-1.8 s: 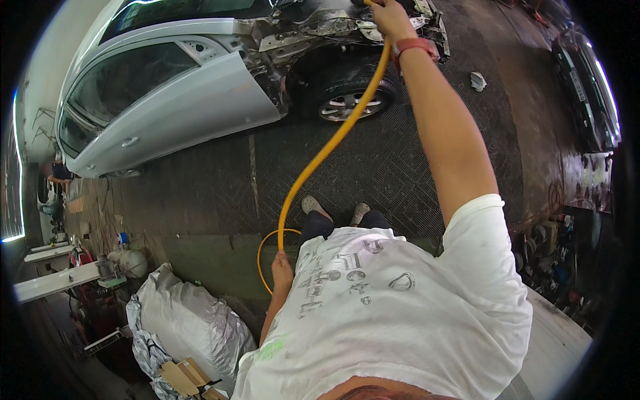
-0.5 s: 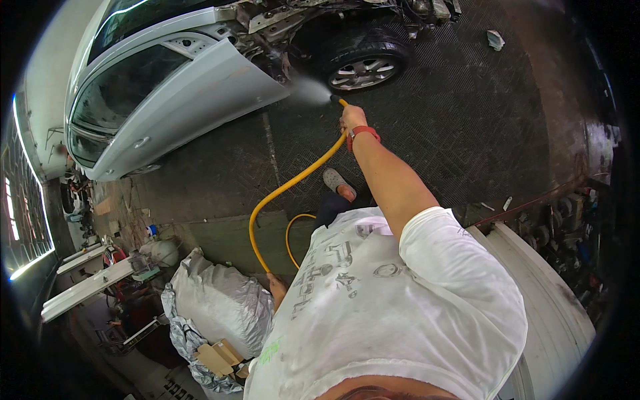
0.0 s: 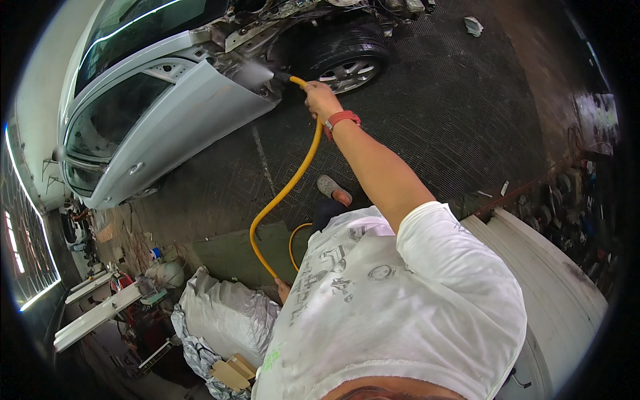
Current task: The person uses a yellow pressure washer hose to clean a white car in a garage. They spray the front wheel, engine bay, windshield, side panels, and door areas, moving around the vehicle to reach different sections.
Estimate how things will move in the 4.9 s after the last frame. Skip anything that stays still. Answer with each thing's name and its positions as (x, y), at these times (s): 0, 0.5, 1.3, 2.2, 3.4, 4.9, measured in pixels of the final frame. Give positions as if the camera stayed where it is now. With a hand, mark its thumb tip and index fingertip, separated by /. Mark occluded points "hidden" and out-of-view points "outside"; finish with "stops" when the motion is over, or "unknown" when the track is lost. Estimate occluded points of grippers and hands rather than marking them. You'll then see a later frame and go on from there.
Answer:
yellow hose with black spray nozzle: (295, 180) (293, 168) (327, 139) (291, 163) (224, 150) (298, 115)
left hand: (276, 276)/(289, 285) (278, 267)/(289, 277) (290, 248)/(297, 260) (285, 272)/(292, 283) (240, 147)/(240, 163) (244, 213)/(249, 231)
right hand: (306, 84)/(301, 88) (322, 65)/(319, 63) (386, 21)/(385, 17) (312, 64)/(312, 60) (277, 87)/(274, 84) (338, 41)/(333, 43)

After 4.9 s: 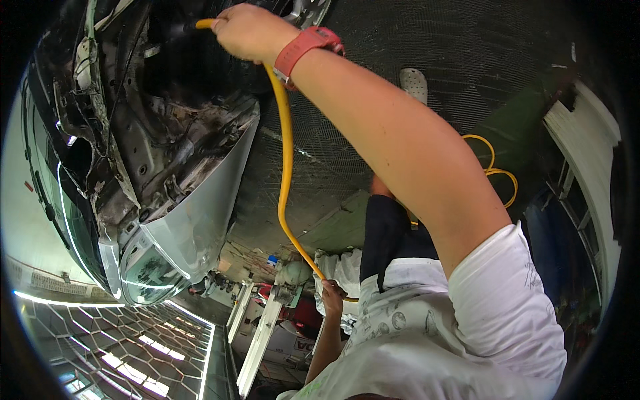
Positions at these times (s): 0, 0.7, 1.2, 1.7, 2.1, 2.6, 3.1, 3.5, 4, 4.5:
yellow hose with black spray nozzle: (287, 170) (283, 193) (291, 193) (309, 254) (284, 230) (273, 226) (285, 212) (319, 211) (334, 205) (339, 210)
left hand: (320, 280)/(336, 286) (308, 274)/(318, 283) (312, 268)/(321, 277) (307, 281)/(311, 290) (295, 268)/(303, 279) (288, 271)/(291, 276) (301, 266)/(308, 273) (324, 266)/(334, 270) (340, 254)/(348, 255) (339, 254)/(345, 252)
right hand: (215, 22)/(219, 27) (229, 98)/(223, 90) (231, 103)/(223, 91) (227, 205)/(221, 185) (214, 163)/(209, 144) (215, 160)/(212, 141) (250, 74)/(256, 52) (280, 51)/(275, 32) (282, 65)/(285, 47) (249, 102)/(266, 78)

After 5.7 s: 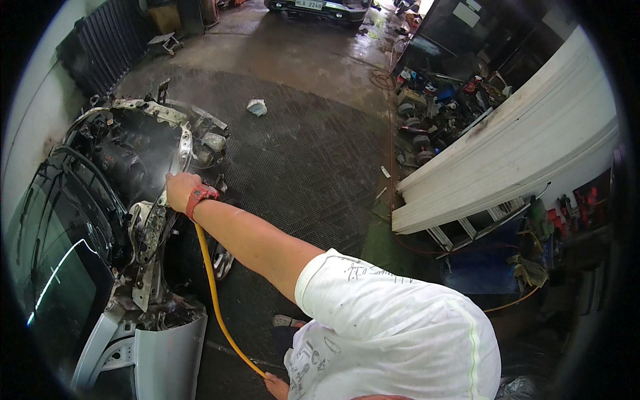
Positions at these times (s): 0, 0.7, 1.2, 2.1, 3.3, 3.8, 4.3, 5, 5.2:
yellow hose with black spray nozzle: (214, 295) (220, 311) (230, 299) (227, 340) (248, 381) (229, 371) (223, 383) outside (205, 381)
left hand: (266, 369)/(272, 371) (269, 377)/(278, 382) (278, 379)/(289, 385) outside outside outside outside outside outside
right hand: (171, 193)/(172, 184) (197, 190)/(198, 186) (200, 181)/(202, 173) (213, 254)/(209, 249) (218, 313)/(212, 306) (215, 301)/(212, 292) (214, 327)/(209, 319) (195, 351)/(188, 340) (195, 313)/(192, 304)

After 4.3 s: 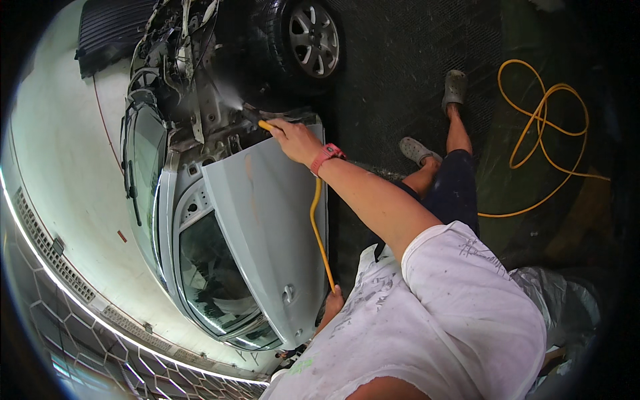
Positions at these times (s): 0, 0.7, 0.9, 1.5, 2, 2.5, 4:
yellow hose with black spray nozzle: (313, 210) (300, 237) (287, 209) (296, 189) (284, 199) (313, 164) outside
left hand: (337, 284)/(336, 293) (339, 284)/(343, 294) (335, 275)/(340, 285) (341, 269)/(348, 278) (357, 273)/(367, 280) (362, 277)/(368, 285) (386, 98)/(392, 114)
right hand: (273, 129)/(271, 121) (250, 169)/(247, 158) (233, 118)/(234, 109) (248, 78)/(247, 72) (175, 106)/(180, 101) (270, 53)/(271, 55) outside

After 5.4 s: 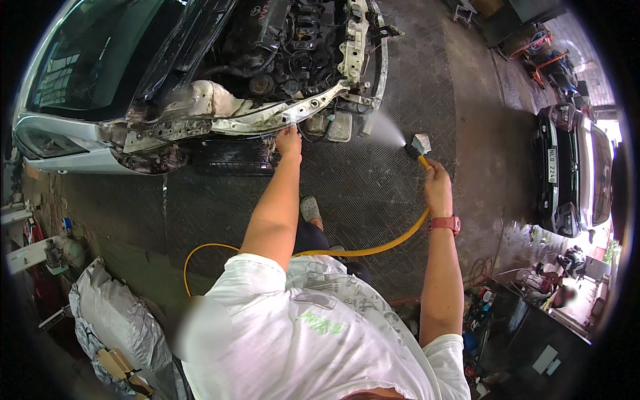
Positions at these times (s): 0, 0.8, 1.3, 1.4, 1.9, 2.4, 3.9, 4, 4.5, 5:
yellow hose with black spray nozzle: (385, 247) (412, 202) (339, 203) (353, 214) (329, 226) (276, 241) (354, 221) (356, 218) (343, 252) (379, 209)
left hand: (293, 125)/(295, 127) (389, 191)/(386, 198) (330, 298)/(328, 300) (337, 303)/(337, 306) (327, 301)/(331, 305) (309, 310)/(314, 308) (321, 295)/(323, 298) (316, 298)/(320, 300) (314, 312)/(317, 316) (331, 298)/(329, 302)
right hand: (430, 167)/(427, 162) (404, 97)/(400, 95) (281, 62)/(275, 61) (287, 93)/(284, 91) (240, 98)/(245, 89) (131, 92)/(140, 75) (339, 57)/(347, 45) (324, 74)/(330, 63) (333, 164)/(332, 165) (406, 58)/(409, 53)

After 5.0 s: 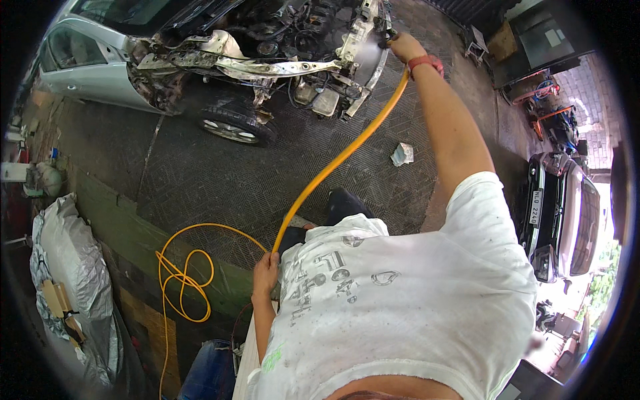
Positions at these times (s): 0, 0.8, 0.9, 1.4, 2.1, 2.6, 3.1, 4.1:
yellow hose with black spray nozzle: (340, 158) (374, 79) (378, 72) (377, 95) (369, 172) (359, 221) (375, 189) (365, 138)
left hand: (275, 253)/(273, 260) (336, 184)/(333, 203) (342, 174)/(339, 193) (331, 192)/(331, 210) (323, 268)/(329, 282) (347, 305)/(353, 312) (354, 294)/(360, 304) (384, 253)/(392, 266)
right hand: (389, 39)/(393, 38) outside outside (406, 27)/(405, 25) (404, 88)/(400, 86) (372, 121)/(370, 116) (384, 93)/(381, 92) (320, 40)/(318, 40)

